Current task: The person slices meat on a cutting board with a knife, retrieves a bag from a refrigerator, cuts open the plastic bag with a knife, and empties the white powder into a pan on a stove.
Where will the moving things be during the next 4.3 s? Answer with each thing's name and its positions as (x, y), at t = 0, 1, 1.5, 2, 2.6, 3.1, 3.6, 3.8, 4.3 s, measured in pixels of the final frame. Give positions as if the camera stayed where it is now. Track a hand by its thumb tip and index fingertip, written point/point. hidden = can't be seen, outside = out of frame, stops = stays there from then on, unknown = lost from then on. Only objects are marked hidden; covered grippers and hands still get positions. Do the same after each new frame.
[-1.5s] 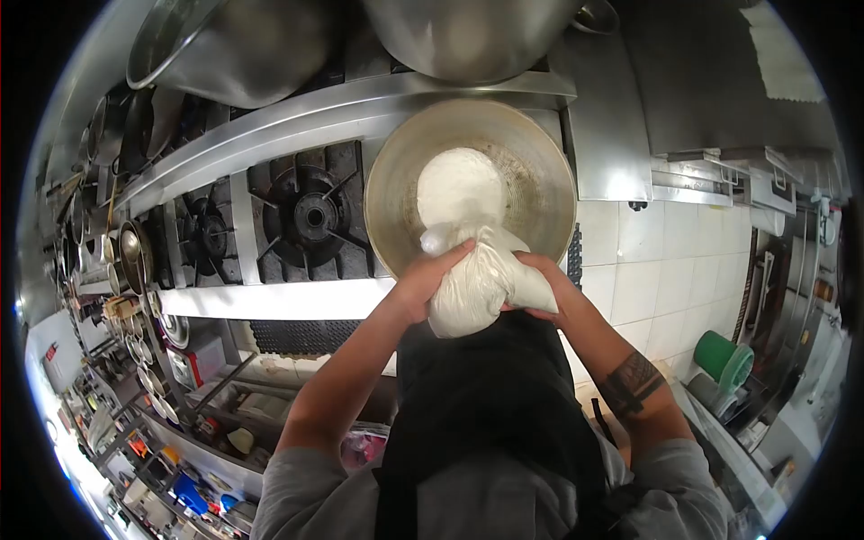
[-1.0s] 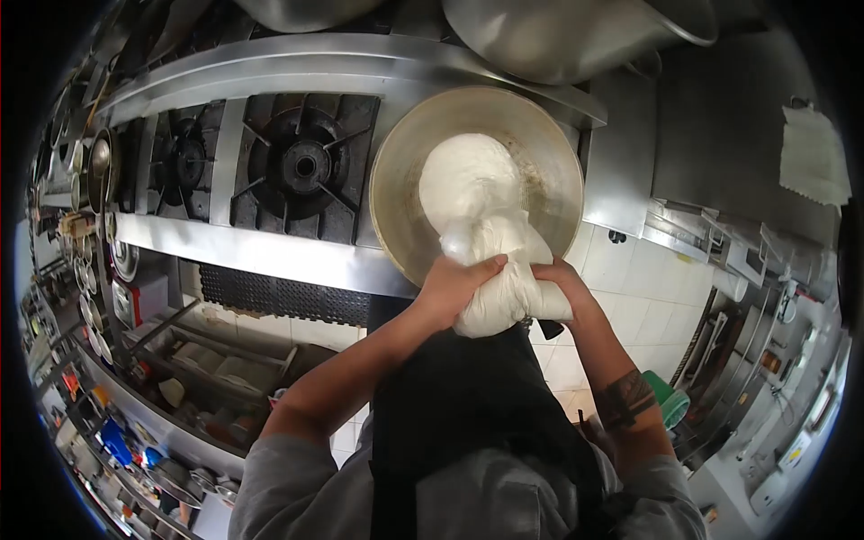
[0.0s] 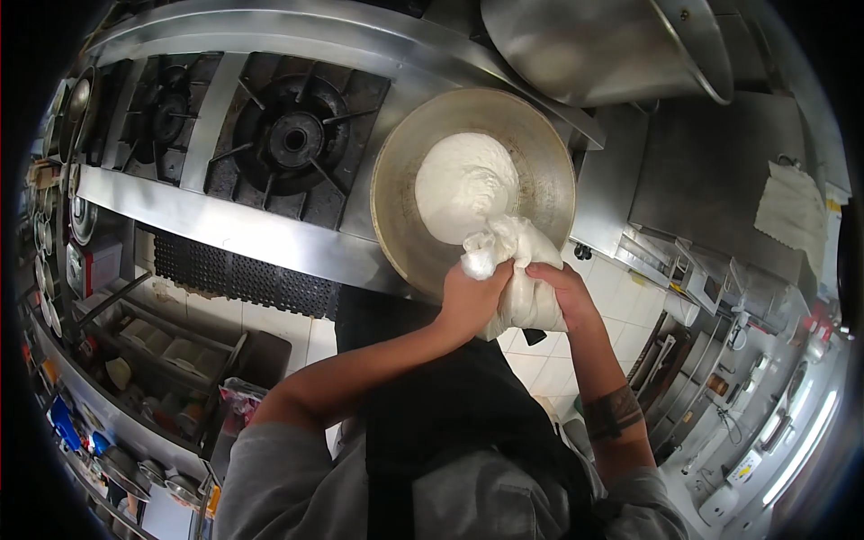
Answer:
left hand: (511, 262)/(508, 258) (518, 250)/(515, 242) (517, 254)/(514, 253) (527, 253)/(526, 265) (527, 254)/(525, 261) (530, 264)/(525, 271) (524, 260)/(525, 257) (519, 257)/(519, 254) (517, 257)/(513, 265)
right hand: (530, 266)/(520, 256) (542, 253)/(537, 239) (539, 255)/(536, 245) (541, 239)/(535, 241) (541, 237)/(534, 237) (544, 251)/(538, 242) (528, 267)/(531, 237) (522, 267)/(526, 242) (527, 260)/(528, 255)

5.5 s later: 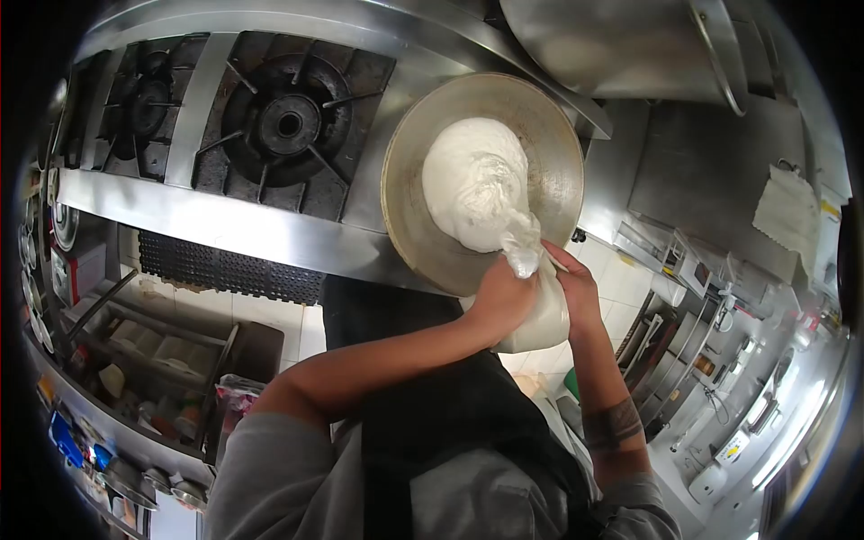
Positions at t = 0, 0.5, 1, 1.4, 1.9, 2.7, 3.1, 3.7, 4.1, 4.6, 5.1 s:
clear plastic bag of white mixture: (541, 293) (576, 287) (601, 287) (591, 280) (585, 273) (577, 266) (568, 274) (561, 275) (553, 279) (558, 274) (556, 285)
left hand: (534, 258)/(528, 257) (565, 270)/(565, 259) (588, 292)/(589, 267) (574, 263)/(580, 246) (570, 270)/(570, 253) (554, 251)/(560, 240) (539, 270)/(538, 246) (526, 249)/(541, 250) (523, 246)/(533, 250) (532, 246)/(535, 247) (536, 258)/(537, 259)
right hand: (544, 262)/(537, 242) (574, 231)/(553, 240) (577, 241)/(567, 229) (558, 259)/(544, 245) (565, 243)/(558, 222) (560, 234)/(552, 217) (553, 231)/(544, 230) (542, 235)/(535, 231) (532, 234)/(526, 236) (544, 224)/(540, 214) (551, 238)/(546, 223)

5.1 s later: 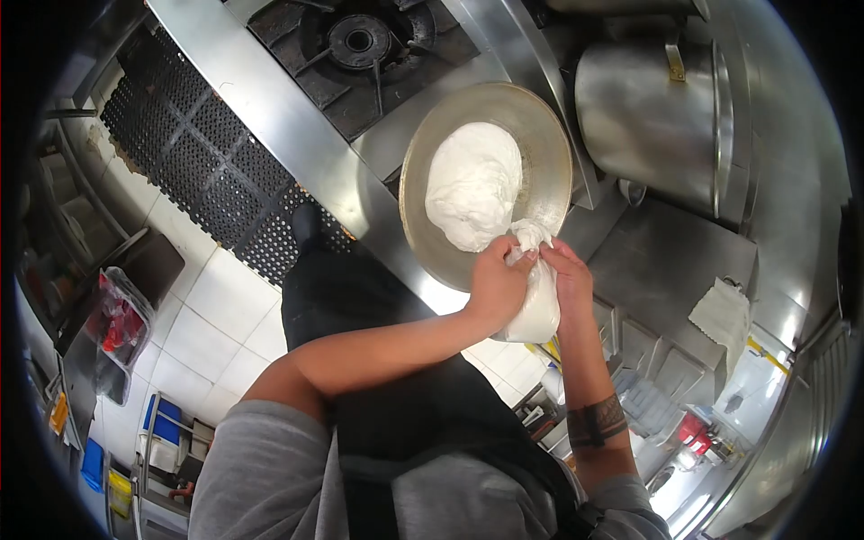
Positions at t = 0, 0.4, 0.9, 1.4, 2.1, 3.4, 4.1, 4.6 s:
clear plastic bag of white mixture: (535, 289) (533, 296) (531, 304) (535, 299) (528, 300) (529, 291) (560, 310) (502, 412)
left hand: (534, 252)/(530, 256) (529, 252)/(519, 246) (542, 280)/(532, 261) (543, 300)/(545, 260) (530, 290)/(530, 251) (515, 279)/(512, 262) (544, 309)/(551, 298) (440, 473)/(437, 451)
right hand: (544, 246)/(539, 235) (538, 257)/(532, 237) (548, 259)/(540, 244) (558, 269)/(550, 250) (539, 255)/(537, 244) (553, 259)/(552, 248) (593, 285)/(595, 268) (604, 358)/(602, 348)

